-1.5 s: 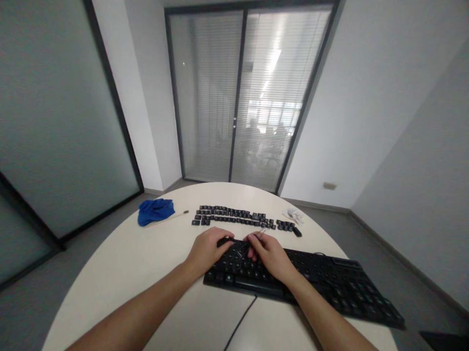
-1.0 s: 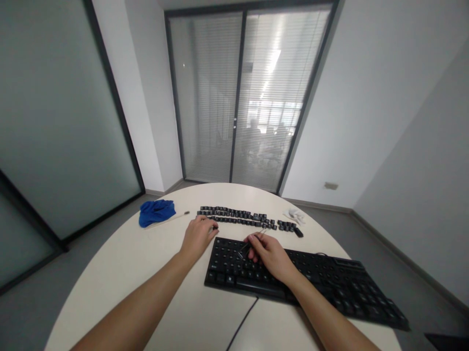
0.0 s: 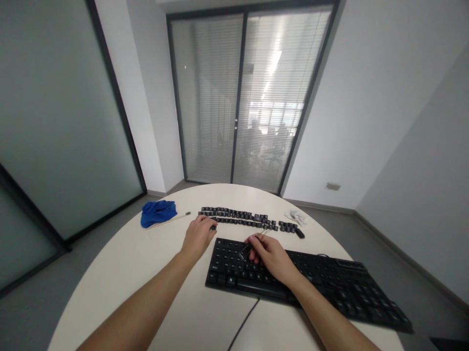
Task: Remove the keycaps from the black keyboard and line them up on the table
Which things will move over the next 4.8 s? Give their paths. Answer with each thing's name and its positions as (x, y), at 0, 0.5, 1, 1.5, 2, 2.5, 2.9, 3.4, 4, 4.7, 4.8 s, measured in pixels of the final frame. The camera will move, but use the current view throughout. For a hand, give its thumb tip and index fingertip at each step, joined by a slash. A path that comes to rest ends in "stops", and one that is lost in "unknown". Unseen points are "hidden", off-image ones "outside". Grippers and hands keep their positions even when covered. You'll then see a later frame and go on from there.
wire keycap puller with black handle: (251, 246) (251, 246) (250, 245) (251, 245) (251, 245) (251, 245) (251, 245) (256, 248) (251, 257) (254, 249) (254, 249)
left hand: (215, 231)/(218, 227) (217, 230)/(218, 232) (215, 229)/(217, 232) (214, 227)/(217, 225) (213, 227)/(218, 226) (213, 229)/(217, 229) (213, 229)/(217, 230) (223, 231)/(226, 232) (246, 281)/(249, 259) (248, 275)/(249, 266) (248, 272)/(249, 266)
right hand: (249, 236)/(246, 244) (249, 236)/(246, 245) (249, 237)/(246, 245) (250, 236)/(246, 245) (249, 237)/(246, 245) (250, 236)/(246, 245) (250, 237)/(246, 246) (255, 234)/(251, 246) (245, 257)/(244, 267) (251, 239)/(248, 253) (251, 237)/(247, 250)

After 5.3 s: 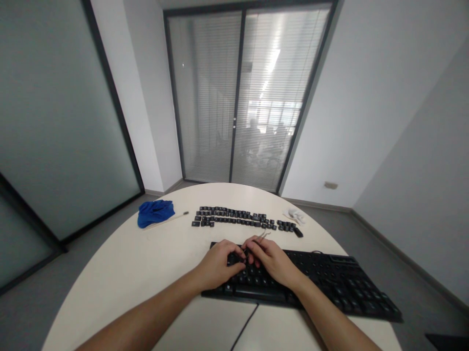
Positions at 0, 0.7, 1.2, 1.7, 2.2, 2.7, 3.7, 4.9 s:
wire keycap puller with black handle: (252, 246) (254, 243) (253, 243) (252, 244) (251, 246) (250, 247) (250, 247) (254, 257)
black keycap: (240, 257) (239, 253) (239, 254) (236, 247) (221, 231) (220, 224) stops
left hand: (242, 266)/(244, 259) (242, 261)/(243, 247) (243, 262)/(244, 246) (241, 251)/(243, 243) (223, 233)/(224, 227) (221, 226)/(221, 223) (219, 226)/(218, 225) (249, 287)/(257, 268)
right hand: (248, 241)/(242, 252) (249, 240)/(243, 247) (250, 235)/(244, 243) (250, 234)/(245, 244) (248, 236)/(244, 246) (248, 237)/(244, 247) (247, 237)/(243, 248) (247, 254)/(248, 266)

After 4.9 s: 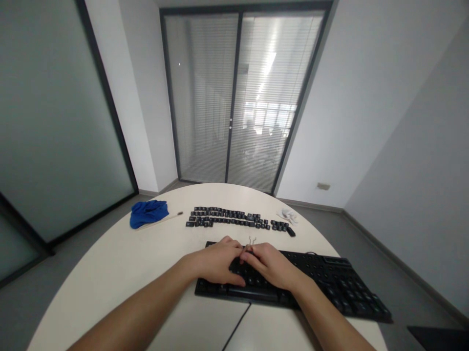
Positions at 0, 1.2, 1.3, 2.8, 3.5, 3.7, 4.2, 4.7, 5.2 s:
wire keycap puller with black handle: (248, 256) (254, 247) (255, 246) (265, 238) stops
black keycap: hidden (245, 259) (246, 257) (245, 241) (230, 255) (226, 259) (231, 254) (229, 252) (231, 250)
left hand: (243, 286)/(250, 267) (246, 264)/(246, 258) (245, 262)/(246, 256) (247, 249)/(247, 236) (236, 248)/(234, 243) (226, 269)/(229, 259) (226, 257)/(237, 255) (227, 256)/(235, 252) (229, 256)/(239, 250)
right hand: (241, 254)/(242, 265) (252, 238)/(249, 250) (252, 238)/(249, 249) (254, 233)/(248, 240) (255, 230)/(253, 243) (255, 230)/(253, 241) stops

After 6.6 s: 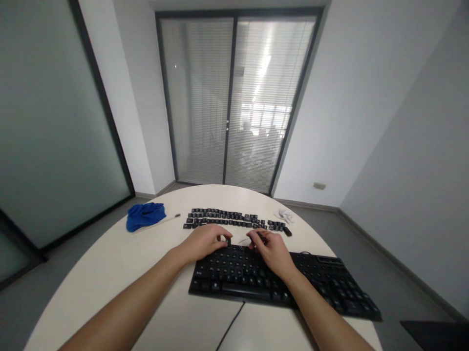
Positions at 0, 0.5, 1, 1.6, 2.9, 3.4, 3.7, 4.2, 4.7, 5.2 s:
black keyboard: (282, 279) (282, 279) (282, 279) (282, 279) (282, 279) (275, 276) (268, 276) stops
wire keycap puller with black handle: (258, 238) (257, 239) (253, 246) (253, 250) (254, 254) (253, 251) (251, 251) (249, 252) (248, 253) (243, 255)
black keycap: (228, 241) (213, 225) stops
left hand: (226, 244)/(232, 239) (213, 228)/(217, 225) (213, 228)/(216, 228) (210, 229)/(216, 225) (249, 300)/(249, 250) (238, 296)/(243, 250) (229, 291)/(236, 246) stops
right hand: (250, 232)/(247, 239) (249, 233)/(246, 239) (249, 236)/(250, 248) (249, 241)/(248, 253) (245, 253)/(246, 263) (246, 254)/(245, 258) (243, 253)/(242, 260) (240, 249)/(239, 258) (238, 252)/(237, 261) (233, 256)/(233, 263)

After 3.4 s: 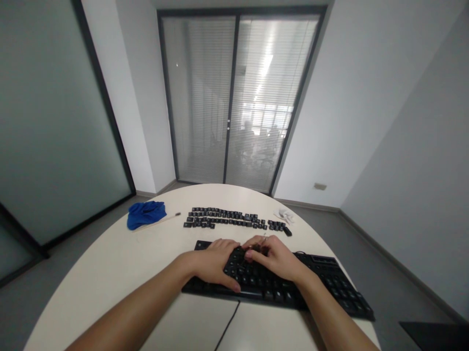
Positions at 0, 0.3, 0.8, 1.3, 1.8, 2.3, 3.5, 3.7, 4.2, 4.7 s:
wire keycap puller with black handle: (254, 251) (251, 251) (250, 251) (248, 252) (243, 254) (245, 255) (248, 248) (247, 247) (252, 241) (251, 243)
left hand: (238, 295)/(244, 249) (229, 290)/(236, 245) (229, 289)/(237, 244) (230, 289)/(237, 244) (231, 289)/(237, 244) (232, 278)/(240, 247) (236, 273)/(236, 264) (238, 274)/(236, 263) (235, 268)/(238, 254) (234, 265)/(237, 256)
right hand: (247, 253)/(246, 257) (243, 252)/(242, 260) (240, 248)/(240, 258) (238, 251)/(237, 260) (233, 255)/(233, 262) (237, 249)/(236, 259) (247, 238)/(248, 243) (247, 238)/(248, 242) (252, 231)/(254, 238) (251, 231)/(255, 239)

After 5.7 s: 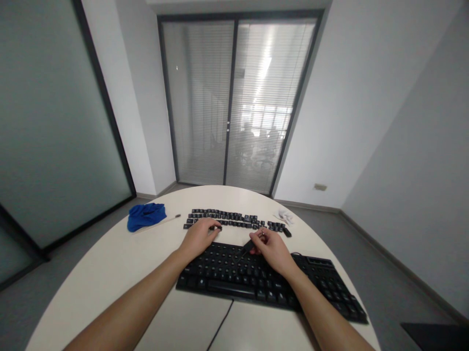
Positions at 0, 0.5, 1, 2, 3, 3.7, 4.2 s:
left hand: (218, 230)/(222, 228) (219, 231)/(222, 230) (217, 228)/(219, 229) (219, 227)/(220, 232) (238, 272)/(246, 253) (238, 279)/(245, 262) (238, 280)/(244, 263)
right hand: (250, 233)/(253, 241) (249, 233)/(252, 241) (249, 233)/(252, 242) (250, 233)/(252, 242) (251, 235)/(251, 247) (245, 239)/(244, 249) (248, 234)/(247, 246)

